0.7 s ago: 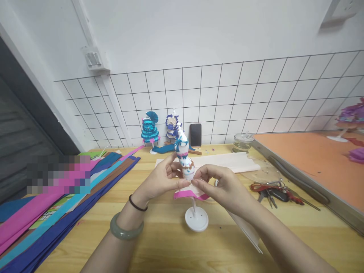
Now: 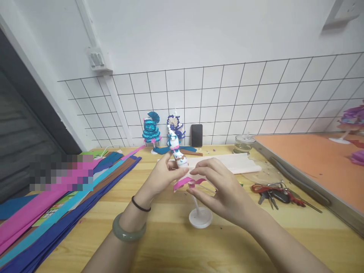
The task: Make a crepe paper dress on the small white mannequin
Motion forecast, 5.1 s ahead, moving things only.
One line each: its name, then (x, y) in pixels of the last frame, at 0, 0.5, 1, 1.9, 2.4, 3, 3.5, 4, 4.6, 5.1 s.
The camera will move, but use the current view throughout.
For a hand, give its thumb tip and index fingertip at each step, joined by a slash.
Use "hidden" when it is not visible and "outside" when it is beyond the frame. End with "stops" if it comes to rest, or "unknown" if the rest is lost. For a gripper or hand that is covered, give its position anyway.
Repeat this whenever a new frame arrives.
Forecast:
small white mannequin on a stand with pink trim: (183, 166) (182, 165) (179, 162) (179, 162) (180, 169) (182, 172) (186, 176) stops
cream crepe paper strip: (193, 177) (191, 176) (185, 177) (184, 177) (185, 186) (186, 191) (187, 195) stops
left hand: (189, 168)/(185, 157) (190, 168)/(185, 156) (186, 164)/(182, 156) (187, 164)/(182, 157) (185, 173)/(185, 161) (185, 179)/(187, 162) (189, 188)/(192, 168) stops
right hand: (193, 187)/(191, 176) (194, 183)/(189, 186) (192, 195)/(184, 196) (195, 195)/(183, 191) (190, 189)/(190, 176) (192, 182)/(192, 189) (192, 181)/(194, 189) stops

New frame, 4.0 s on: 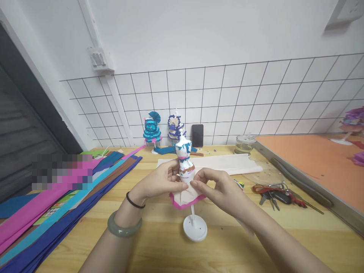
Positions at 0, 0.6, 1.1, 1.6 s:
left hand: (189, 188)/(193, 166) (192, 187)/(194, 167) (191, 187)/(193, 166) (191, 178)/(192, 163)

